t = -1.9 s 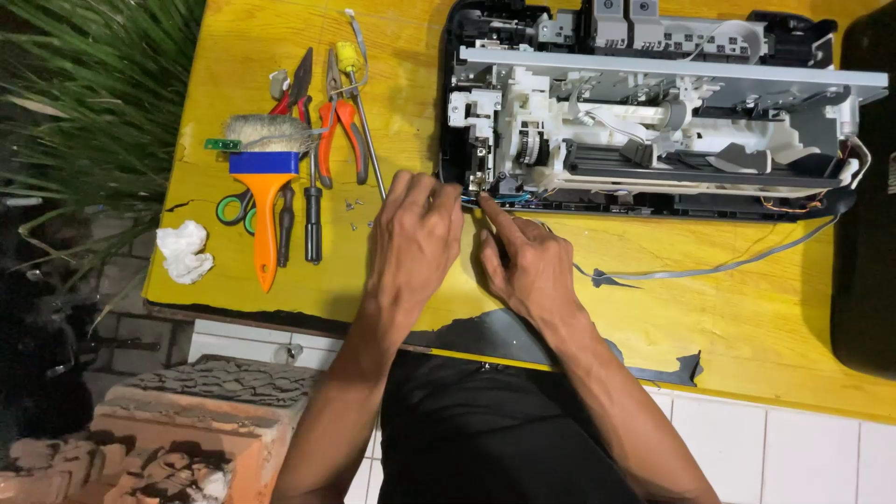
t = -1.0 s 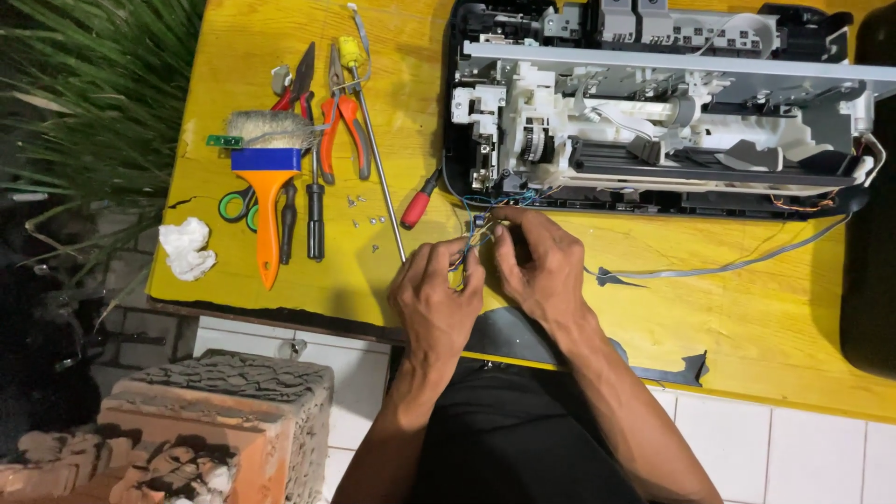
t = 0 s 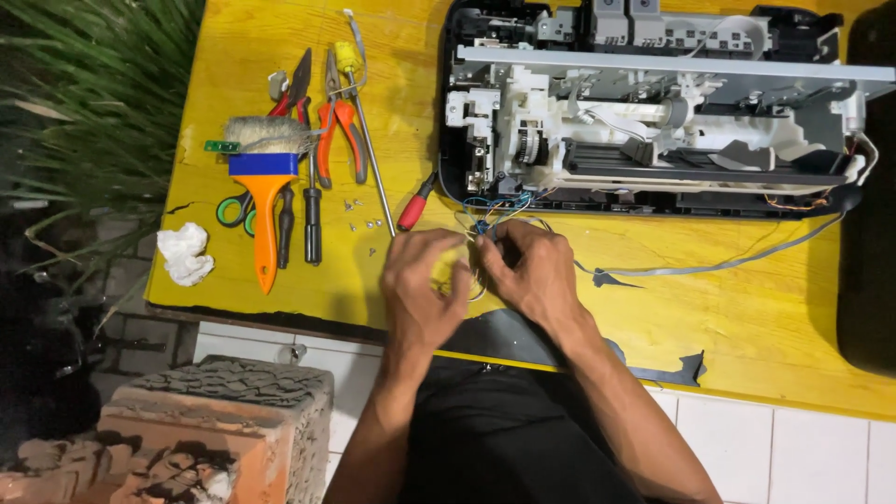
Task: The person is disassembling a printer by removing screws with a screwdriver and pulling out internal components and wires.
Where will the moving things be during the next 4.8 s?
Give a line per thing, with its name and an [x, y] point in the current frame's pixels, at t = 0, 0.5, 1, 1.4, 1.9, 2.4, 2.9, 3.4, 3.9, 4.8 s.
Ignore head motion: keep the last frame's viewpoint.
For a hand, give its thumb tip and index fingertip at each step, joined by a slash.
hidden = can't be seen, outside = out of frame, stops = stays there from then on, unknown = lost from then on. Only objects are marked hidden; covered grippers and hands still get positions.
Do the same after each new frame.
blue and white wire bundle with connector: [482, 230] [487, 228] [481, 229] [483, 234] [490, 222] [500, 211] [505, 202] [485, 215] [481, 213] [509, 199]
left hand: [459, 262]/[468, 242] [471, 214]/[472, 220] [470, 244]/[474, 222] [477, 256]/[475, 230] [475, 273]/[481, 233] [497, 231]/[493, 207] [494, 205]/[495, 201] [489, 205]/[505, 202] [490, 205]/[499, 202] [494, 213]/[500, 207]
right hand: [482, 243]/[492, 242] [476, 242]/[491, 241] [485, 242]/[486, 242] [488, 242]/[486, 241] [489, 228]/[493, 230] [519, 231]/[516, 225] [527, 206]/[519, 201] [527, 219]/[516, 210] [526, 228]/[517, 202] [526, 228]/[520, 200]

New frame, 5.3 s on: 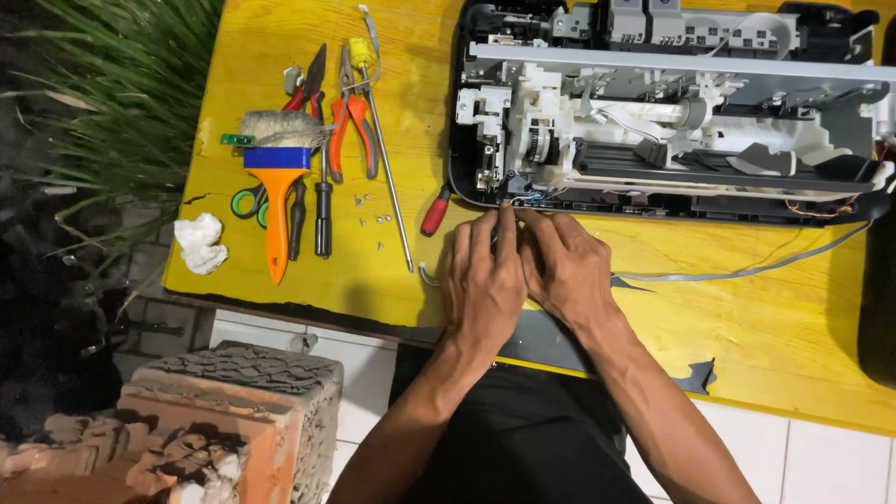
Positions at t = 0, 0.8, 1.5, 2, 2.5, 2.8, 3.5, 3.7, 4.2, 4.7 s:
small red-handled screwdriver: [444, 196] [444, 196] [444, 196] [453, 209] [427, 227] [498, 194] [517, 161] [512, 159] [513, 151] [511, 152]
blue and white wire bundle with connector: [501, 213] [492, 221] [471, 224] stops
left hand: [506, 236]/[512, 207] [491, 235]/[490, 207] [440, 262]/[448, 235] [465, 223]/[443, 221] [422, 243]/[412, 246] [484, 210]/[488, 203] [459, 154]/[466, 137] [488, 157]/[478, 161] [482, 176]/[483, 182] [484, 173]/[484, 184]
right hand: [531, 233]/[517, 215] [535, 232]/[523, 219] [479, 253]/[450, 224] [482, 259]/[485, 257] [480, 276]/[473, 257] [507, 225]/[501, 200] [500, 187]/[529, 164] [502, 188]/[521, 170] [500, 180]/[521, 173] [502, 183]/[518, 179]

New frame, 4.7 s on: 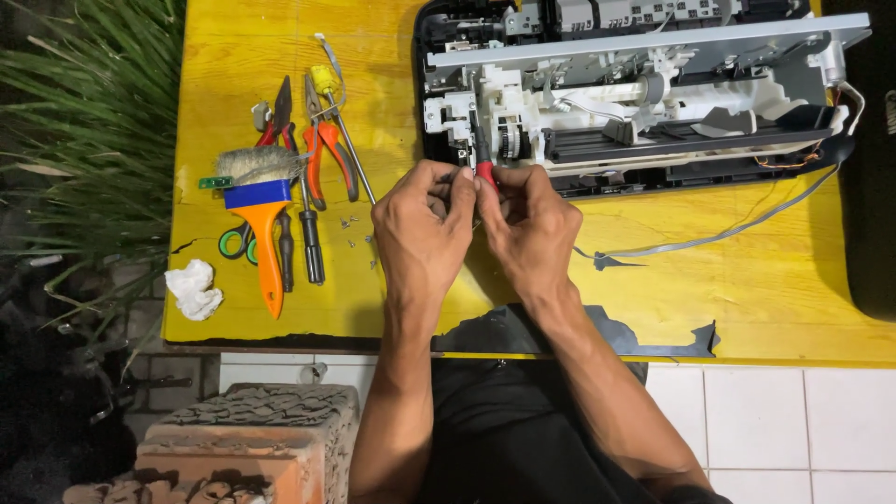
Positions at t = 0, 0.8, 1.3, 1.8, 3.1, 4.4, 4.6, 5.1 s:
small red-handled screwdriver: [483, 150] [484, 150] [484, 148] [485, 173] [482, 148] [482, 149] [486, 148] [459, 181]
left hand: [461, 175]/[463, 185] [463, 161]/[461, 166] [470, 160]/[459, 151] [470, 177]/[484, 175] [446, 71]/[480, 44] [454, 96]/[483, 43] [455, 96]/[484, 43] [438, 91]/[436, 22]
right hand: [480, 182]/[495, 176] [485, 181]/[496, 177] [481, 179]/[498, 175] [472, 187]/[501, 195] [498, 179]/[477, 197] [486, 182]/[467, 202] [488, 183]/[467, 203] [455, 225]/[453, 224]

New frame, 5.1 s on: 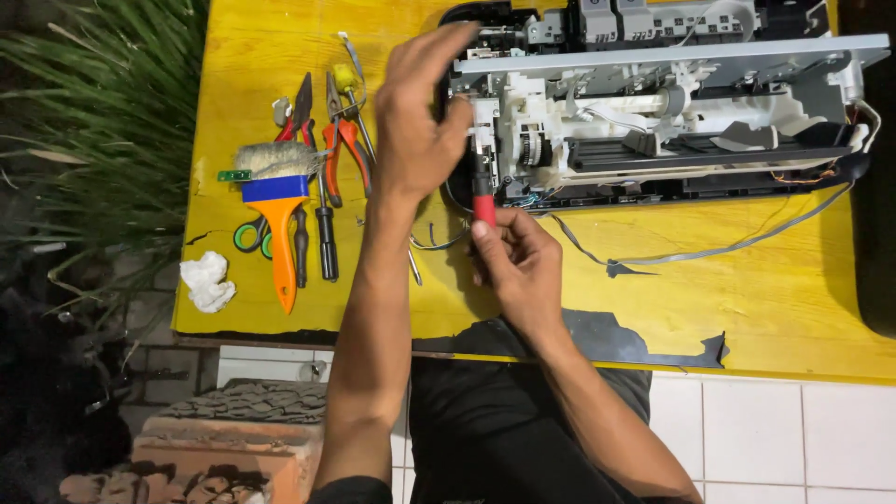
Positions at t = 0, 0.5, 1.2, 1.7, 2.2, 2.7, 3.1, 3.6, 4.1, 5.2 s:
small red-handled screwdriver: [482, 186] [367, 199] [326, 149] [345, 164] stops
long yellow-handled screwdriver: [372, 157] [372, 157] [378, 170] [384, 165] [428, 179] [460, 196] [521, 174] [539, 165] [524, 211] [511, 221]
gray cable with small green circuit board: [336, 139] [336, 139] [336, 139] [336, 139] [317, 97] [322, 114] stops
left hand: [463, 96]/[467, 29] [375, 195]/[355, 167] [335, 133]/[320, 127] [350, 141]/[338, 132] [411, 169]/[447, 152] [412, 157]/[435, 132] [425, 157]/[423, 132] [477, 212]/[467, 194] [513, 250]/[523, 258] [472, 139]/[471, 122]
right hand: [475, 229]/[472, 228] [394, 268]/[410, 252] [421, 268]/[432, 265] [419, 260]/[420, 245] [474, 268]/[471, 253] [536, 249]/[503, 243] [572, 201]/[563, 195] [640, 112]/[620, 121] [538, 252]/[541, 224] [511, 231]/[500, 229]

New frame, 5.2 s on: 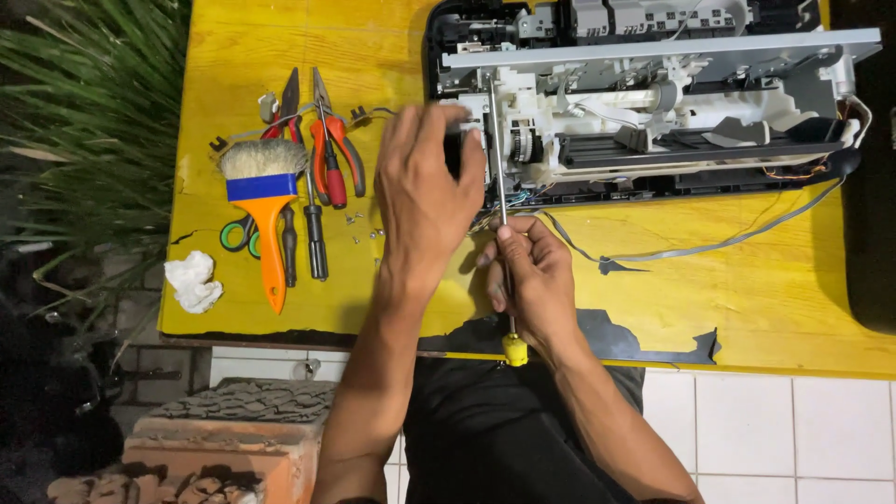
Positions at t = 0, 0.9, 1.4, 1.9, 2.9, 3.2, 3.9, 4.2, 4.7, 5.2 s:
long yellow-handled screwdriver: [504, 218] [500, 226] [498, 224] [495, 224] [504, 225] [500, 226] [500, 225] [498, 230] [498, 214] [474, 199]
left hand: [463, 135]/[462, 118] [481, 42]/[500, 44] [479, 46]/[498, 46] [482, 51]/[498, 51] [521, 281]/[506, 307] [517, 294]/[511, 314] [497, 272]/[531, 272] [501, 284]/[514, 308] [500, 255]/[518, 283] [471, 236]/[490, 263]
right hand: [504, 229]/[493, 227] [503, 227]/[487, 231] [505, 221]/[509, 223] [495, 216]/[482, 220] [502, 208]/[483, 211] [497, 209]/[477, 218] [499, 199]/[485, 210] [498, 201]/[483, 212] [498, 174]/[481, 190] [482, 166]/[444, 161]

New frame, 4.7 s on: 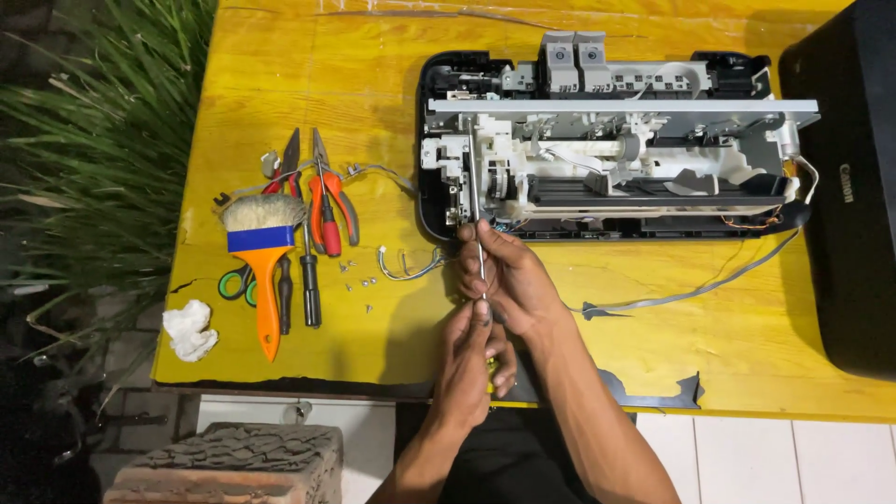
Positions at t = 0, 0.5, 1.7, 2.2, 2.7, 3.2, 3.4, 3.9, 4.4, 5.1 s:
long yellow-handled screwdriver: [480, 260] [458, 246] [457, 248] [453, 251] [460, 250] [462, 251] [464, 251] [452, 241] stops
left hand: [483, 299]/[500, 325] [455, 281]/[474, 306] [455, 295]/[470, 316] [453, 294]/[475, 296] [457, 298]/[479, 295] [457, 296]/[487, 301] [453, 302]/[475, 298] [455, 264]/[471, 265] [458, 213]/[467, 219] [460, 202]/[475, 208]
right hand: [480, 223]/[464, 238] [465, 216]/[430, 211] [451, 214]/[436, 218] [531, 125]/[524, 126] [495, 124]/[480, 81] [497, 116]/[479, 84] [500, 116]/[480, 84] [497, 111]/[477, 73] [495, 105]/[476, 72] [490, 104]/[478, 75]

